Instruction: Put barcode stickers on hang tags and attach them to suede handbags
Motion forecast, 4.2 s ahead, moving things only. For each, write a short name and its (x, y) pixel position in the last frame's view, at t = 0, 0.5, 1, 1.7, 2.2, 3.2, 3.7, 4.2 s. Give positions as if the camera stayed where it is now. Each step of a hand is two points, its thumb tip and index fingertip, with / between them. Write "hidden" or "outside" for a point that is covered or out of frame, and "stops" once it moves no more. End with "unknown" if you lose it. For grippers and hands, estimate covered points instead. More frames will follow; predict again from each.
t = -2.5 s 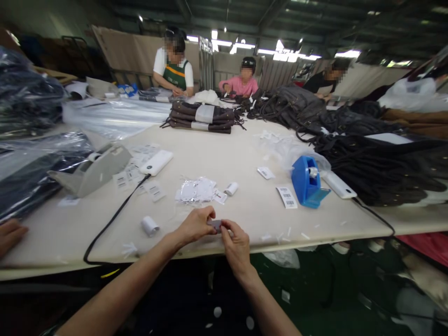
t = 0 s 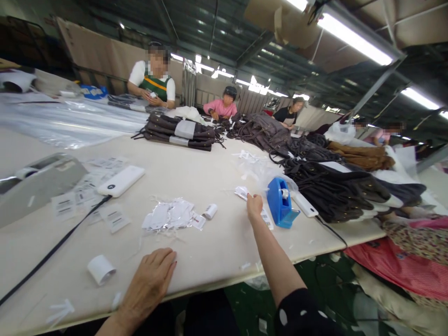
white hang tag in clear sleeve: hidden hidden (171, 215) (154, 210) (192, 223) (192, 248) (204, 258) (207, 250)
curled sticker backing strip: (210, 212) (210, 211) (221, 210) stops
left hand: (173, 263)/(177, 255) (172, 262)/(177, 256) (168, 264)/(177, 260) (165, 266)/(174, 263) (171, 246)/(174, 245) (197, 247)/(197, 251) (207, 264)/(203, 274) (205, 258)/(204, 259)

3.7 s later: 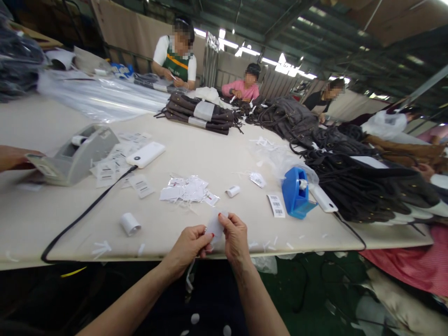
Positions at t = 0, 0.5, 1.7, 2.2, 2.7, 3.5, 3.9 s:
curled sticker backing strip: (233, 191) (233, 191) (233, 191) (233, 191) (234, 192) (209, 218) (216, 233)
left hand: (217, 235)/(212, 243) (215, 229)/(214, 231) (195, 224)/(190, 228) (203, 233)/(206, 235) (194, 230)/(208, 229) (206, 226)/(209, 226) (209, 234)/(214, 237)
right hand: (221, 217)/(220, 218) (215, 224)/(214, 225) (228, 222)/(225, 228) (228, 218)/(228, 222) (229, 195)/(238, 186) (207, 237)/(219, 215) (216, 240)/(213, 223)

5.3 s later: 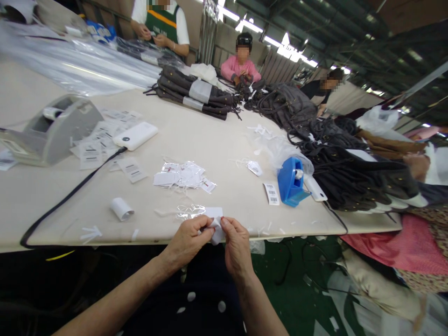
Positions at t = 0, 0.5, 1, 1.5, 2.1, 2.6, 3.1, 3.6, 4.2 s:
curled sticker backing strip: (217, 230) (248, 255) hidden hidden hidden hidden hidden hidden hidden
single barcode sticker: hidden (275, 261) (255, 260) (243, 258) (233, 246) (222, 243) (220, 215) (211, 213) (211, 214)
left hand: (214, 230)/(213, 238) (247, 265)/(252, 246) (251, 242)/(245, 255) (243, 241)/(237, 249) (230, 249)/(224, 259) (222, 244)/(214, 255) (202, 221)/(209, 220) stops
right hand: (226, 220)/(220, 222) (288, 260)/(273, 217) (259, 256)/(254, 218) (250, 263)/(246, 219) (233, 255)/(252, 221) (231, 239)/(229, 238) (230, 212)/(229, 216) (218, 210)/(217, 214) (217, 210)/(215, 214)

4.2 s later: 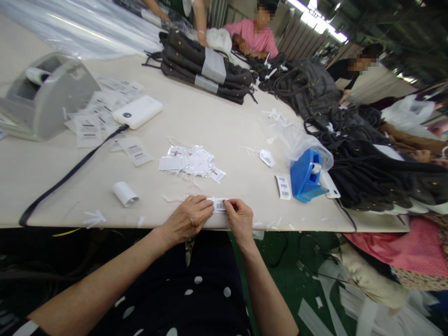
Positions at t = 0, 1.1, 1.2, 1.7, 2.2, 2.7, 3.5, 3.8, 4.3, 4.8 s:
white hang tag in clear sleeve: (217, 205) (213, 201) (217, 204) (218, 207) (214, 204) (210, 203) (216, 209) (217, 213) (225, 212) (239, 207)
single barcode sticker: (220, 205) hidden hidden (222, 208) hidden hidden (218, 212) (220, 215) (228, 213) (241, 208)
left hand: (210, 213)/(215, 212) (210, 213)/(215, 211) (210, 215)/(213, 213) (207, 216)/(208, 195) (207, 211)/(208, 195) (209, 209)/(208, 200) (211, 211)/(208, 206) (214, 213)/(208, 215) (215, 214)/(210, 215) (210, 199)/(202, 206)
right hand: (227, 201)/(224, 205) (218, 217)/(218, 203) (219, 219)/(217, 206) (225, 215)/(232, 203) (221, 212)/(226, 201) (216, 213)/(214, 200) (228, 211)/(226, 204) (231, 211)/(227, 202) (232, 212)/(233, 207) (248, 207)/(249, 203)

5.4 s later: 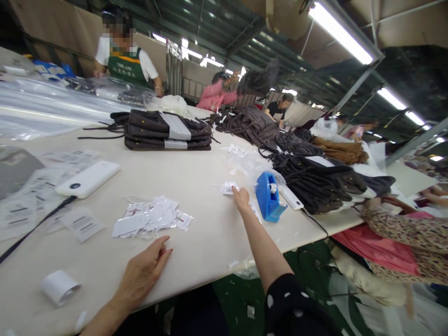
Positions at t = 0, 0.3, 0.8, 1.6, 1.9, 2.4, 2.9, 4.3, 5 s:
white hang tag in clear sleeve: (130, 225) (130, 225) (130, 225) (125, 220) (97, 200) (164, 242) (174, 257) (191, 261) (185, 268)
left hand: (167, 251)/(168, 240) (168, 251)/(170, 243) (152, 246)/(154, 250) (107, 227)/(121, 227) (83, 218)/(96, 217) (154, 256)/(157, 241) unknown
right hand: (235, 187)/(235, 187) (223, 216)/(222, 209) (177, 215)/(174, 211) (179, 215)/(173, 214) (180, 214)/(176, 211) (170, 253)/(164, 249) (190, 255)/(182, 257) (187, 267)/(185, 270) (198, 255)/(198, 259)

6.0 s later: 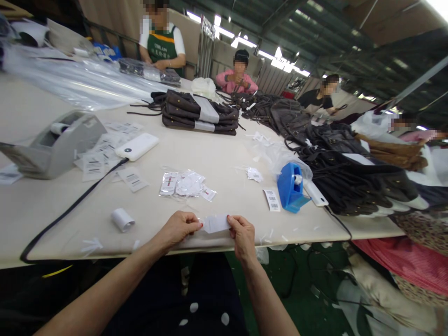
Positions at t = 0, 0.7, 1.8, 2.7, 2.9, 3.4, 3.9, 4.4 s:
strip of barcode stickers: (272, 199) (272, 199) (269, 202) (235, 225) (237, 241) (229, 240) (231, 241) (243, 234)
left hand: (205, 224)/(198, 230) (200, 230)/(208, 230) (209, 224)/(215, 222) (239, 231)/(241, 228) (239, 242)/(243, 243) (234, 236)/(230, 245) (234, 238)/(229, 245) (242, 235)/(237, 241)
right hand: (230, 217)/(227, 222) (240, 212)/(240, 215) (266, 205)/(275, 200) (237, 239)/(243, 219) (239, 237)/(236, 222) (238, 234)/(233, 231) (239, 233)/(233, 234) (265, 223)/(256, 226)

